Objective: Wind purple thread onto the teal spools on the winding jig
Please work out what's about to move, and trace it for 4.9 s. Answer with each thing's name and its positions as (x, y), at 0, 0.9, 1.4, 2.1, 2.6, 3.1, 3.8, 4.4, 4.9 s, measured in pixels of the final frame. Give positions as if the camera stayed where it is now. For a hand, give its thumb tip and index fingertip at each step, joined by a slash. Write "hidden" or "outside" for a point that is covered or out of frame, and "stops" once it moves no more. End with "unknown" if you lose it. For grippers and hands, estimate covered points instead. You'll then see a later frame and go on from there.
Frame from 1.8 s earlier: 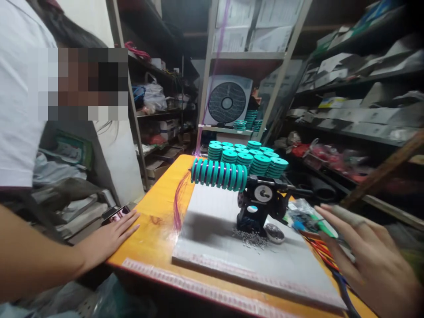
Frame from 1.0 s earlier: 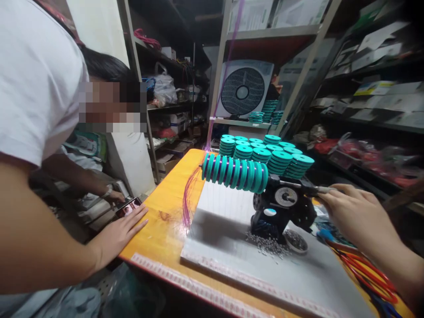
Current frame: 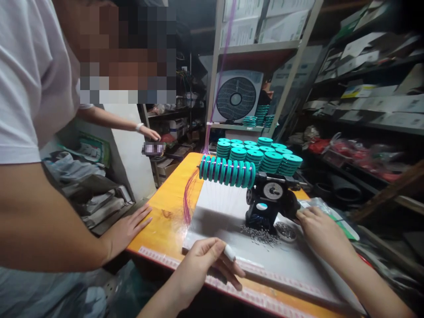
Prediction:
black crank handle: (298, 217) (299, 221) (298, 221) (299, 222) (306, 229) (300, 220) (298, 216) (307, 227) (318, 226)
purple thread strands: (219, 237) outside outside outside (226, 290) hidden hidden (223, 285) (230, 252)
left hand: (224, 240)/(232, 263) outside outside outside (231, 299)/outside (167, 242)/(170, 247) (141, 226)/(151, 216) (145, 225)/(152, 215) (234, 252)/(236, 273)
right hand: (306, 220)/(300, 224) (304, 221)/(300, 223) (304, 221)/(300, 223) (304, 222)/(300, 224) (309, 231)/(302, 227) (303, 224)/(294, 218) (295, 214)/(291, 214) (309, 231)/(302, 224) (323, 234)/(315, 222)

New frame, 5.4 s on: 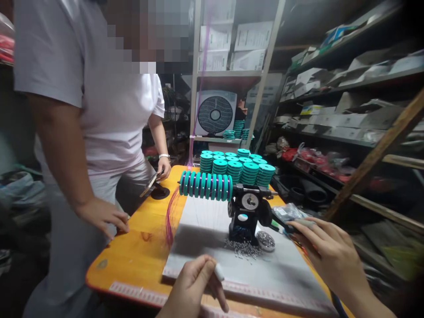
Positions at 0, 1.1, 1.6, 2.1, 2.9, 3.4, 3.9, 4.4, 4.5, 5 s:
black crank handle: (290, 229) (289, 202) (281, 201) stops
purple thread strands: (211, 253) (212, 197) (212, 199) (209, 196) (207, 187) (211, 163) (214, 162) (219, 163) (222, 168) (224, 170)
left hand: (215, 257)/(220, 282) (216, 194)/(219, 206) (216, 195)/(221, 206) (215, 194)/(218, 206) (218, 189)/(212, 212) (212, 165)/(219, 162) (221, 166)/(222, 166) (220, 163)/(224, 166) (220, 163)/(224, 164) (222, 166)/(223, 169)
right hand: (297, 236)/(290, 223) (294, 207)/(286, 196) unknown

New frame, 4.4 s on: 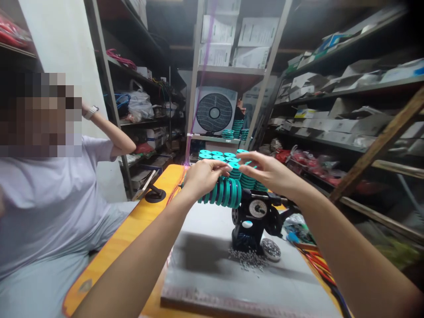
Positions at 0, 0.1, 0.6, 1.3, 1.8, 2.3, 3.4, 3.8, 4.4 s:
purple thread strands: (227, 166) (230, 172) (233, 174) (225, 212) (233, 204) (229, 198) (236, 170) (230, 167) (225, 191)
right hand: (234, 169)/(231, 159) (233, 176)/(230, 172) (241, 179)/(243, 187) (224, 232)/(224, 243) (249, 231)/(236, 224) (240, 218)/(229, 218) (242, 182)/(239, 166) (231, 170)/(226, 172) (235, 208)/(228, 208)

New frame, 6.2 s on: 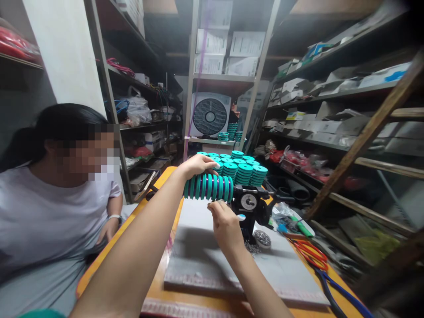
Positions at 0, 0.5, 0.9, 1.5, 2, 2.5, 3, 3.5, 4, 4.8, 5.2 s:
purple thread strands: (212, 193) (230, 177) (221, 170) (218, 166) (207, 192) (214, 163) (213, 166) (201, 191) (219, 170) (204, 158) (201, 164)
left hand: (223, 165)/(221, 169) (222, 161)/(222, 166) (222, 159)/(222, 163) (222, 160)/(223, 166) (220, 162)/(222, 166) (219, 157)/(221, 161) (220, 161)/(222, 165) (216, 162)/(219, 166) (221, 158)/(222, 163) (200, 159)/(204, 152) (203, 173)/(205, 170)
right hand: (213, 211)/(206, 213) (245, 193)/(239, 188) (226, 181)/(220, 177) (222, 168)/(223, 172) (208, 210)/(200, 212) (216, 168)/(212, 168) (214, 169)/(212, 174) (199, 207)/(193, 210) (221, 182)/(216, 179) (209, 165)/(205, 168) (201, 159)/(197, 162)

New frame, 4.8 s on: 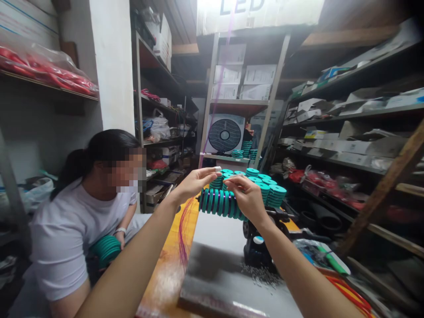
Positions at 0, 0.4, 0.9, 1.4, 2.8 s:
purple thread strands: (223, 176) (220, 181) (217, 177) (216, 175) (219, 159)
left hand: (220, 177)/(222, 170) (221, 189)/(223, 186) (218, 178)/(219, 176) (217, 178)/(218, 175) (224, 158)/(222, 158)
right hand: (227, 182)/(224, 184) (221, 177)/(217, 179) (235, 205)/(238, 182) (232, 212)/(233, 191) (232, 211)/(230, 191)

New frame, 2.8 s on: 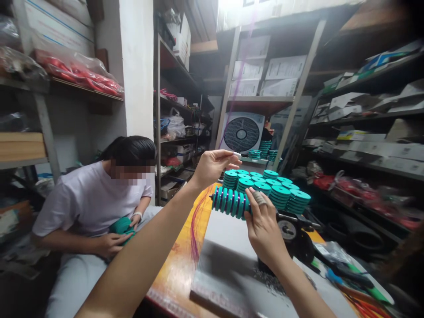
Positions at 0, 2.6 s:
right hand: (247, 212)/(246, 191) (254, 198)/(248, 188)

